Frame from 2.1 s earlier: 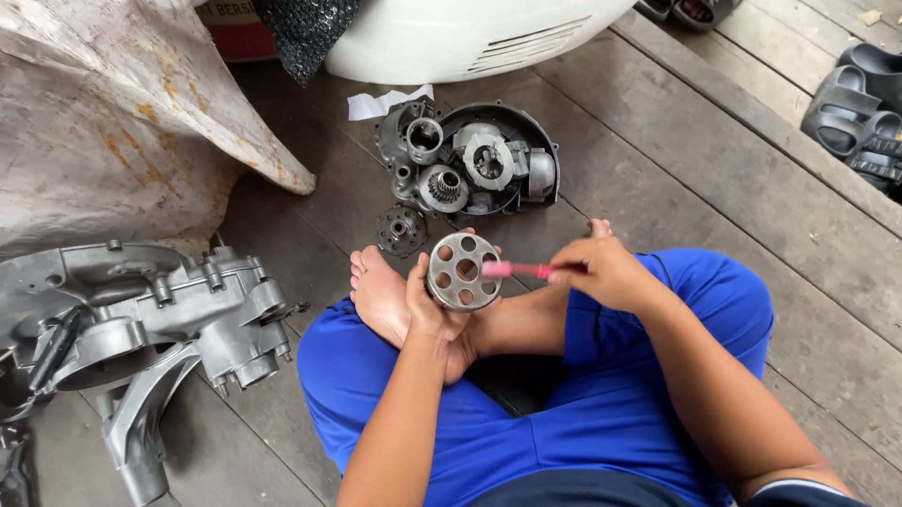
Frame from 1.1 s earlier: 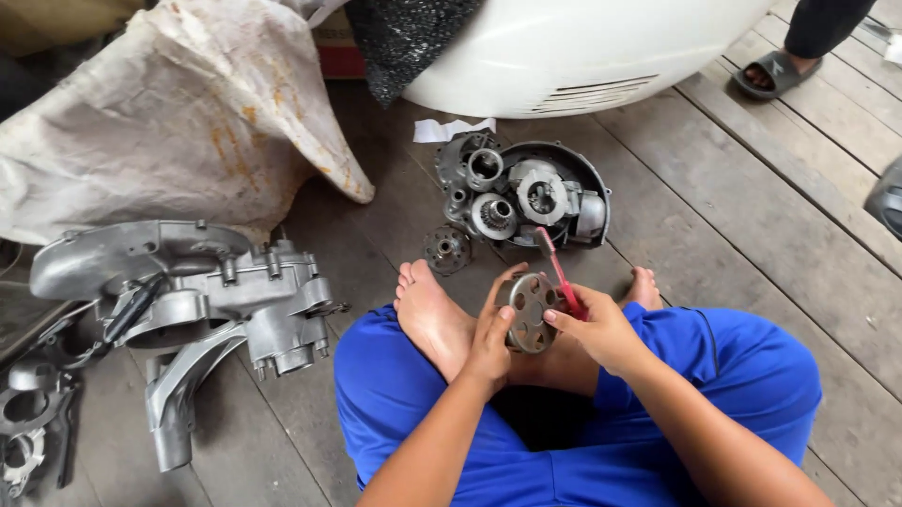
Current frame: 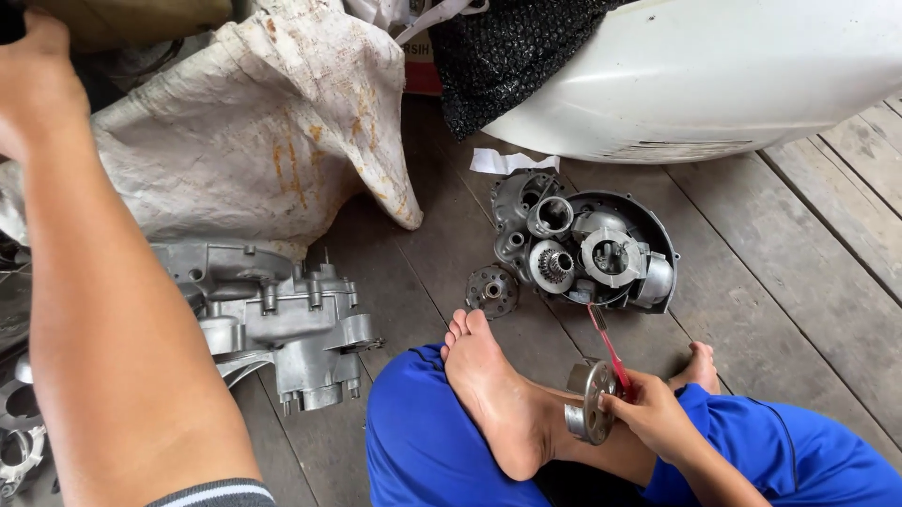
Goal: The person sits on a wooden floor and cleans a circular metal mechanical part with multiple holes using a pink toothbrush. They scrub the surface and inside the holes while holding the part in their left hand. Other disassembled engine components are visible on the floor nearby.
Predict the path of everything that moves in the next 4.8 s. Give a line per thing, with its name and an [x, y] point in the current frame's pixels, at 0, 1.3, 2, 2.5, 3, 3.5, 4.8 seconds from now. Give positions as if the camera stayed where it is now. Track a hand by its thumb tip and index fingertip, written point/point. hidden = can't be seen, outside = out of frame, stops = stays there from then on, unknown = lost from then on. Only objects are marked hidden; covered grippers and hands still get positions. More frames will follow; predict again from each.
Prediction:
round metal part with holes: [592, 401] [592, 397] [643, 352] [703, 346] [701, 346] [611, 398] [548, 342]
pink toothbrush: [610, 349] [612, 350] [667, 328] [746, 314] [744, 315] [640, 352] [611, 341]
left hand: [31, 4]/[40, 36] [114, 54]/outside [527, 383]/[544, 387] outside outside [575, 383]/[628, 372] [507, 320]/[552, 297]
right hand: [599, 396]/[598, 399] [598, 392]/[604, 399] [649, 369]/[647, 365] [710, 344]/[730, 373] [709, 348]/[717, 366] [622, 395]/[645, 401] [628, 367]/[625, 356]

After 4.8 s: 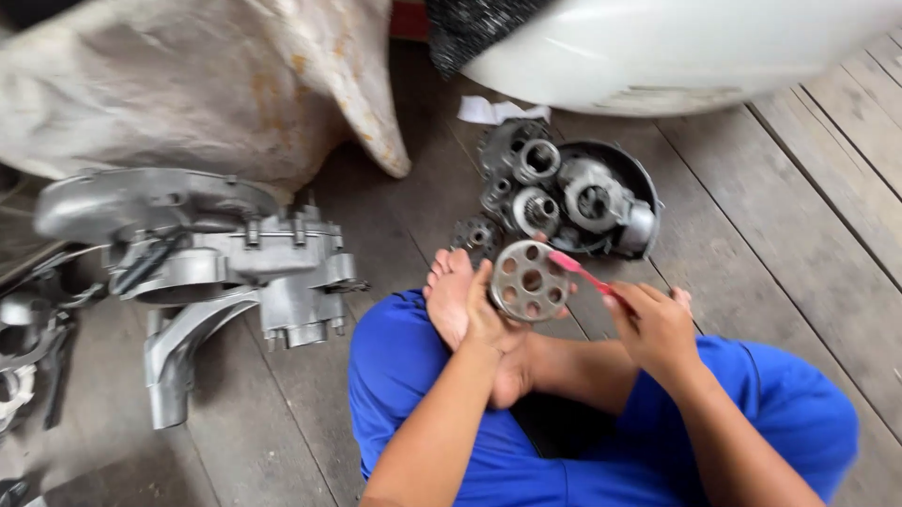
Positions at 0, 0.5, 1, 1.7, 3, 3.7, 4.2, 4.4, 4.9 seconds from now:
round metal part with holes: [530, 280] [536, 286] [542, 291] [540, 295] [553, 308] [543, 299] stops
pink toothbrush: [591, 279] [574, 289] [572, 280] [589, 285] [594, 302] [604, 305] [612, 308] [598, 317] [602, 321]
left hand: [490, 259]/[535, 237] [508, 248]/[542, 242] [508, 263]/[557, 248] [534, 264]/[544, 268] [561, 268]/[561, 290] [538, 264]/[543, 264] [528, 271]/[525, 262] stops
right hand: [606, 303]/[604, 293] [592, 305]/[595, 298] [587, 300]/[590, 294] [614, 301]/[614, 297] [618, 304]/[630, 307] [622, 303]/[633, 310] [627, 301]/[649, 303] [602, 314]/[631, 308] [603, 317]/[633, 309]

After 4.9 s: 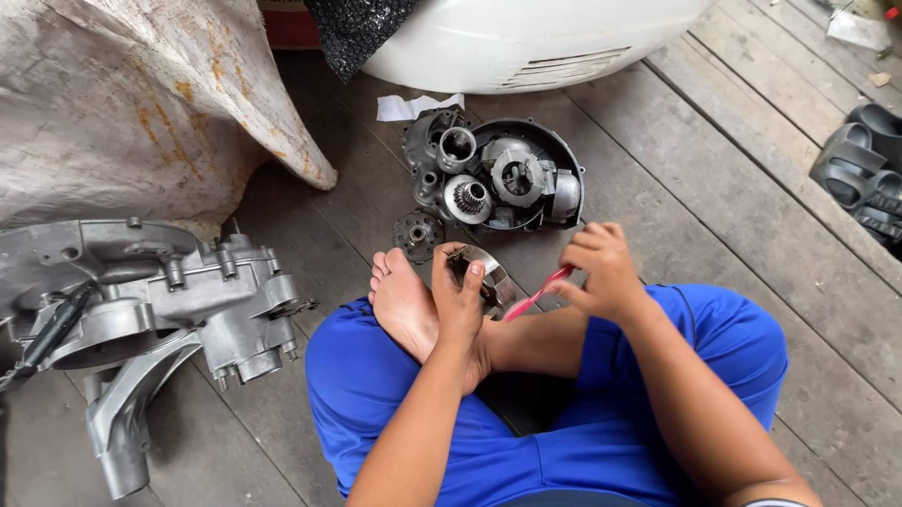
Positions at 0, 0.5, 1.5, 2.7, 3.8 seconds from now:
round metal part with holes: [486, 280] [490, 283] [485, 289] [470, 265] [475, 266]
pink toothbrush: [541, 292] [549, 275] [540, 283] [518, 281] [534, 273]
left hand: [468, 258]/[459, 249] [482, 262]/[469, 251] [466, 256]/[488, 250] [429, 249]/[453, 221] [438, 254]/[466, 220]
right hand: [540, 287]/[569, 274] [554, 271]/[581, 263] [543, 280]/[572, 266] [539, 287]/[538, 290] [552, 284]/[555, 289]

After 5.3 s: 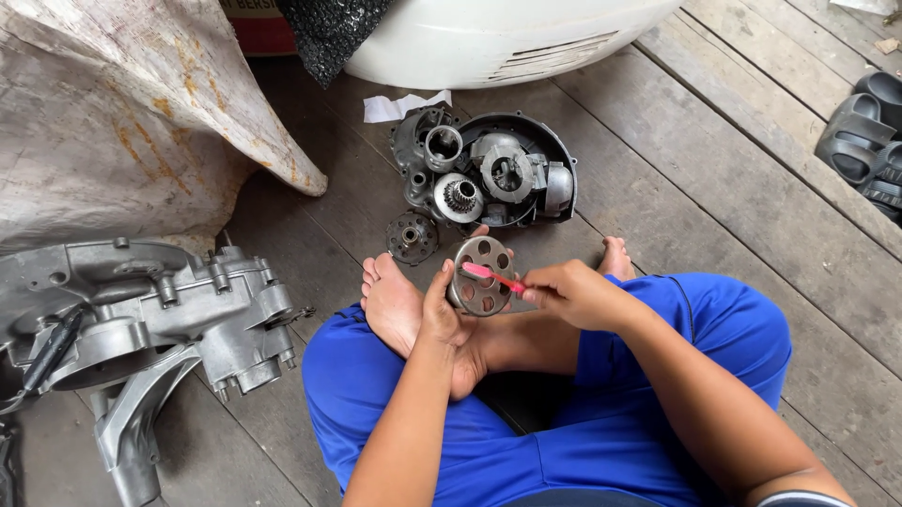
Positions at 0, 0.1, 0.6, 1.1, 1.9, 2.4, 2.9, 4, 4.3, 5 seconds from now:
round metal part with holes: [481, 276] [484, 274] [477, 272] [481, 274] [474, 273] [472, 265] [473, 271] [474, 268] [464, 262] [465, 269]
pink toothbrush: [505, 282] [514, 260] [514, 266] [494, 298] [495, 271] [501, 241] [495, 257] [512, 251] [476, 300] [480, 266]
left hand: [449, 260]/[478, 229] [452, 260]/[481, 229] [442, 241]/[476, 232] [442, 257]/[480, 228] [431, 234]/[473, 235] [425, 238]/[462, 246] [427, 231]/[465, 237] [436, 244]/[463, 241] [427, 235]/[453, 225] [424, 243]/[455, 233]
right hand: [523, 295]/[532, 304] [534, 268]/[537, 275] [531, 280]/[536, 286] [516, 303]/[524, 310] [513, 281]/[519, 291] [521, 259]/[528, 267] [512, 270]/[526, 274] [535, 267]/[542, 274] [504, 297]/[512, 303] [502, 276]/[513, 289]

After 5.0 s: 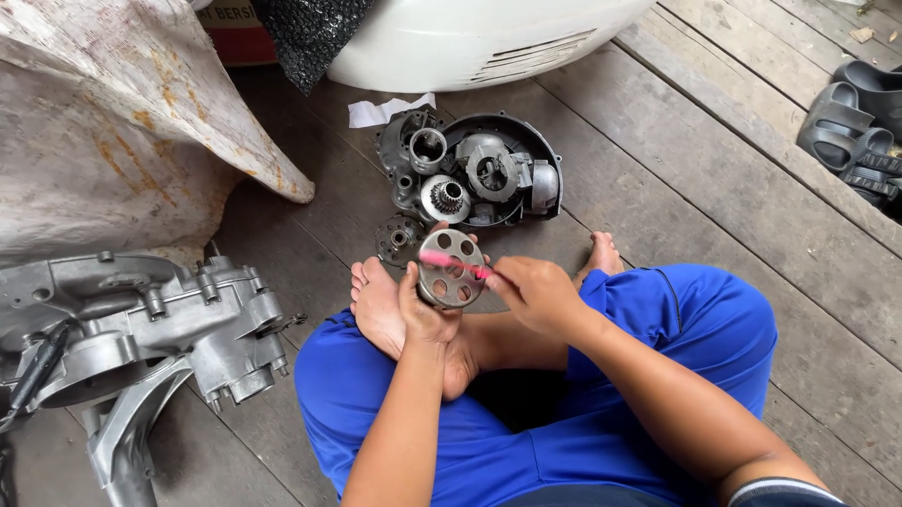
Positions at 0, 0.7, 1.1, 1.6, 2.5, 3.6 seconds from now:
round metal part with holes: [451, 269] [429, 264] [448, 269] [462, 268] stops
pink toothbrush: [467, 266] [497, 273] [476, 278] [488, 245] [477, 302] [494, 256]
left hand: [409, 245]/[440, 234] [384, 257]/[410, 223] [403, 260]/[440, 226] [416, 243]/[452, 235] [430, 261]/[471, 232] [425, 257]/[466, 227]
right hand: [489, 275]/[500, 287] [518, 286]/[530, 292] [499, 285]/[513, 293] [512, 260]/[523, 268] [503, 308]/[517, 313] [511, 269]/[537, 281]

